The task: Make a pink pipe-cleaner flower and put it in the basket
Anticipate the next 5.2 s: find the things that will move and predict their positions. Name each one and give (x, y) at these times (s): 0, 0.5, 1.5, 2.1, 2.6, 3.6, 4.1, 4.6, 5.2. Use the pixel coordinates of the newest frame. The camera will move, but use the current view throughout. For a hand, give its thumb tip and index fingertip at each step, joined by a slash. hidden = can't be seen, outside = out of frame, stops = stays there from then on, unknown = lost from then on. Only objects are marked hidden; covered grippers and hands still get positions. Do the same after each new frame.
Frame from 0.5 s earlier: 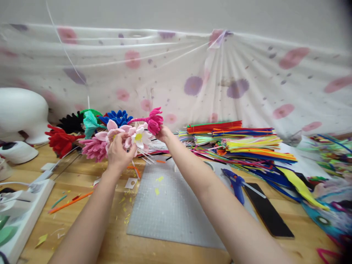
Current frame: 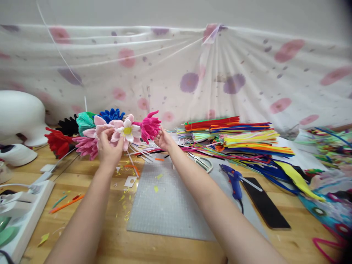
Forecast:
hot pink pipe-cleaner flower: (150, 127) (146, 119) stops
left hand: (123, 137)/(114, 130) (122, 138)/(116, 132) (161, 164)/(162, 167) (181, 164)/(181, 163) (176, 159)/(174, 158) (175, 161)/(175, 156) (176, 160)/(174, 151) (219, 149)/(216, 152) (226, 148)/(220, 149)
right hand: (160, 127)/(157, 131) (165, 134)/(161, 138) (190, 165)/(190, 170) (201, 169)/(199, 173) (192, 168)/(194, 172) (239, 141)/(234, 134) (240, 142)/(234, 134) (239, 145)/(233, 136) (235, 147)/(228, 140)

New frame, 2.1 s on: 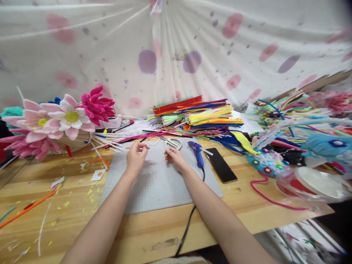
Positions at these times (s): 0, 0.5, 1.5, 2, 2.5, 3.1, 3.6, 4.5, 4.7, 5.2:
yellow pipe cleaners: hidden hidden hidden hidden hidden (203, 120) (199, 121) (159, 140) (149, 155) (145, 163)
pink and pale yellow pipe cleaners: hidden hidden hidden hidden hidden hidden (197, 119) (158, 138) (149, 153) (144, 160)
left hand: (145, 148)/(146, 147) (142, 145)/(141, 144) (143, 147)/(143, 143) (145, 146)/(142, 137) (182, 129)/(180, 132) (190, 127)/(186, 129) (183, 128)/(181, 129) (129, 151)/(130, 152) (119, 157)/(119, 159) (120, 162)/(117, 156)
right hand: (165, 149)/(166, 154) (157, 150)/(160, 153) (201, 119)/(197, 114) (201, 119)/(196, 114) (200, 123)/(196, 115) (197, 125)/(192, 120) (196, 124)/(191, 120) (196, 126)/(191, 119) (201, 125)/(192, 115) (152, 161)/(150, 155)

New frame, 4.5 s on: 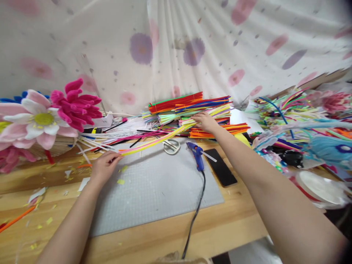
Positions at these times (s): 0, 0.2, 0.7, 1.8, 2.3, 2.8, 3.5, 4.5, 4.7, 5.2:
white-handled scissors: (171, 146) (171, 146) (171, 146) hidden (165, 145) (164, 136) stops
yellow pipe cleaners: (156, 143) (145, 161) (141, 169) (146, 137) (170, 138) (171, 139) (148, 158) (148, 165) (145, 164) (101, 156)
pink and pale yellow pipe cleaners: (154, 141) (144, 157) (139, 165) (146, 135) (171, 137) (173, 138) (147, 154) (160, 169) (161, 170) (169, 164)
left hand: (122, 157)/(122, 157) (110, 165)/(111, 165) (112, 169)/(108, 162) (124, 143)/(116, 133) (170, 153)/(174, 150) (165, 139)/(165, 139) (148, 152)/(145, 151) (155, 156)/(154, 154) (149, 151)/(150, 152) (126, 141)/(122, 137)
right hand: (195, 125)/(190, 118) (201, 125)/(192, 113) (149, 167)/(146, 160) (155, 140)/(154, 137) (172, 144)/(172, 140) (173, 145)/(173, 142) (148, 159)/(148, 157) (155, 163)/(153, 156) (155, 161)/(154, 156) (158, 149)/(159, 150)

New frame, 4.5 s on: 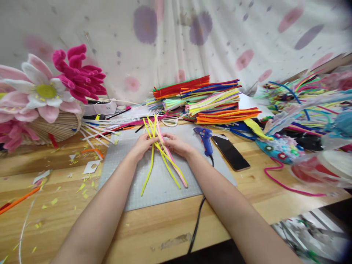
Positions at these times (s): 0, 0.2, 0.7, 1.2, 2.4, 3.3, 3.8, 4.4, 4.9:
yellow pipe cleaners: (154, 147) (150, 147) (105, 134) (120, 149) stops
pink and pale yellow pipe cleaners: (167, 151) (168, 152) (176, 146) (164, 141) (152, 155) (153, 158) (152, 158) (143, 173) (132, 179)
bundle of blue, orange, yellow and red pipe cleaners: (228, 117) (228, 117) (228, 117) (228, 117) (237, 97) (243, 79) (201, 118) (155, 161) (144, 161)
left hand: (161, 138)/(160, 137) (154, 134)/(155, 135) (130, 117)/(126, 115) (160, 127)/(162, 129) (146, 129)/(147, 128) (147, 131)/(148, 130) (149, 131)/(151, 129) (156, 148)/(154, 135) (155, 145)/(153, 141)
right hand: (160, 144)/(159, 138) (161, 143)/(160, 138) (164, 130)/(165, 132) (153, 141)/(153, 139) (222, 106)/(217, 104) (228, 82)/(227, 75) (179, 100)/(177, 99) (148, 134)/(147, 139) (156, 146)/(158, 143)

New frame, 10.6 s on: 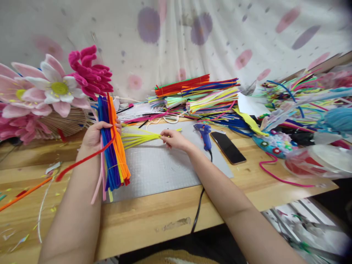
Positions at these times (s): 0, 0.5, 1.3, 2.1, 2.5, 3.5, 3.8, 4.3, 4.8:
pink and pale yellow pipe cleaners: (102, 164) (125, 170) (142, 178) (138, 178) (135, 179) (126, 182) (109, 197) (105, 189) (110, 187)
bundle of blue, orange, yellow and red pipe cleaners: (112, 143) (135, 149) (152, 159) (150, 158) (147, 158) (139, 157) (122, 152) (112, 146) (118, 153)
yellow pipe cleaners: (149, 138) (132, 142) stops
orange pipe cleaners: hidden hidden (159, 157) (160, 156) (158, 154) (165, 148) (178, 141) (157, 147) (154, 115)
left hand: (113, 128)/(113, 118) (140, 135)/(144, 132) (161, 146)/(163, 139) (155, 144)/(159, 139) (154, 143)/(158, 139) (147, 139)/(145, 139) (132, 133)/(132, 133) (115, 125)/(113, 122) (120, 127)/(120, 124)
right hand: (161, 138)/(161, 139) (153, 127)/(151, 124) (155, 140)/(158, 134) (158, 138)/(160, 133) (159, 139)/(161, 130) (161, 138)/(161, 131) (168, 130)/(169, 131) (156, 149)/(149, 145) (158, 114)/(159, 117)

